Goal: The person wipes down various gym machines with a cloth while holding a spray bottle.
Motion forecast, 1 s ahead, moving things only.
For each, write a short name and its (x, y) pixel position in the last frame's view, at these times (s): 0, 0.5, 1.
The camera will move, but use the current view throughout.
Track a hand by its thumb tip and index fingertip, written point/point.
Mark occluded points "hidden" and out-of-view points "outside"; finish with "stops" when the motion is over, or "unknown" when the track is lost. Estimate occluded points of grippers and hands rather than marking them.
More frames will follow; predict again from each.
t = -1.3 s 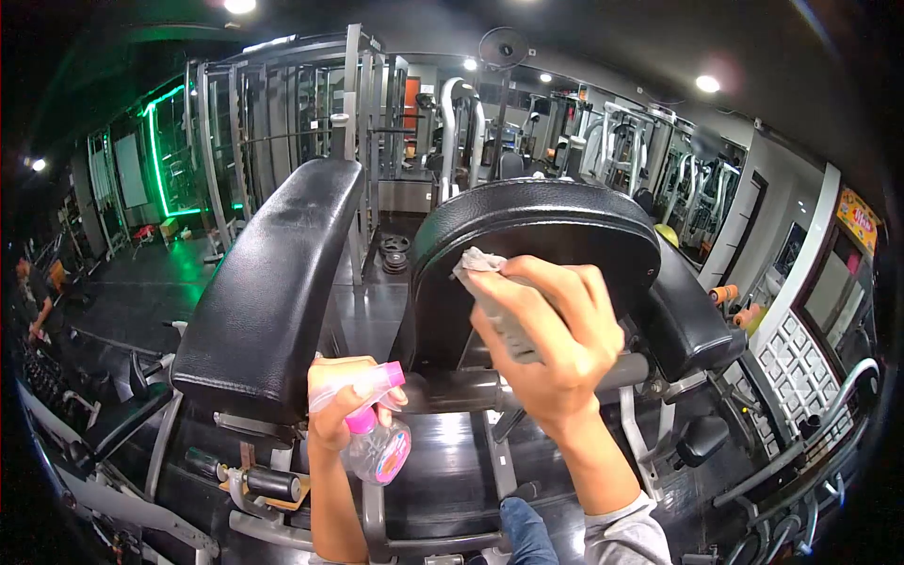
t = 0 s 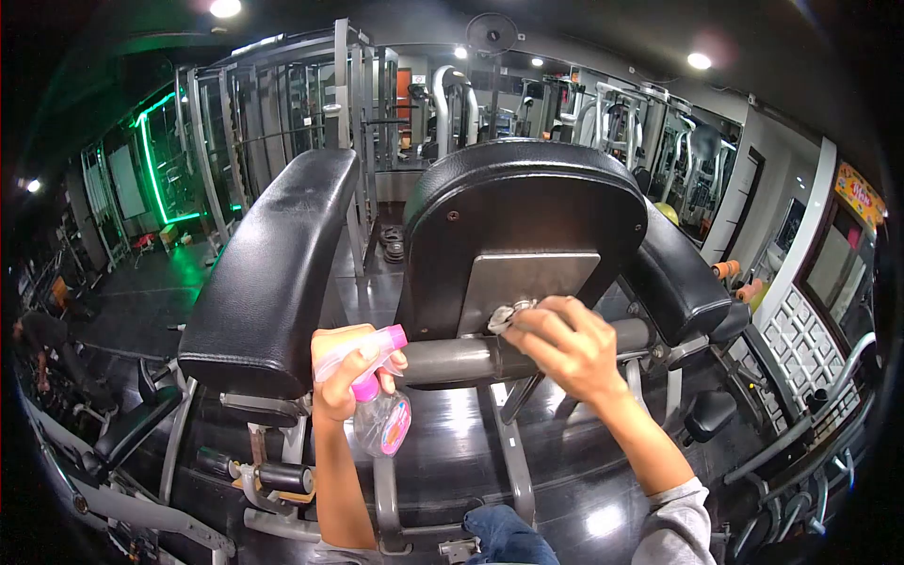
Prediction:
gray cleaning cloth: (514, 319) (495, 323) (545, 331)
right hand: (527, 336)/(516, 327) (494, 322)/(482, 302) (541, 337)/(538, 322)

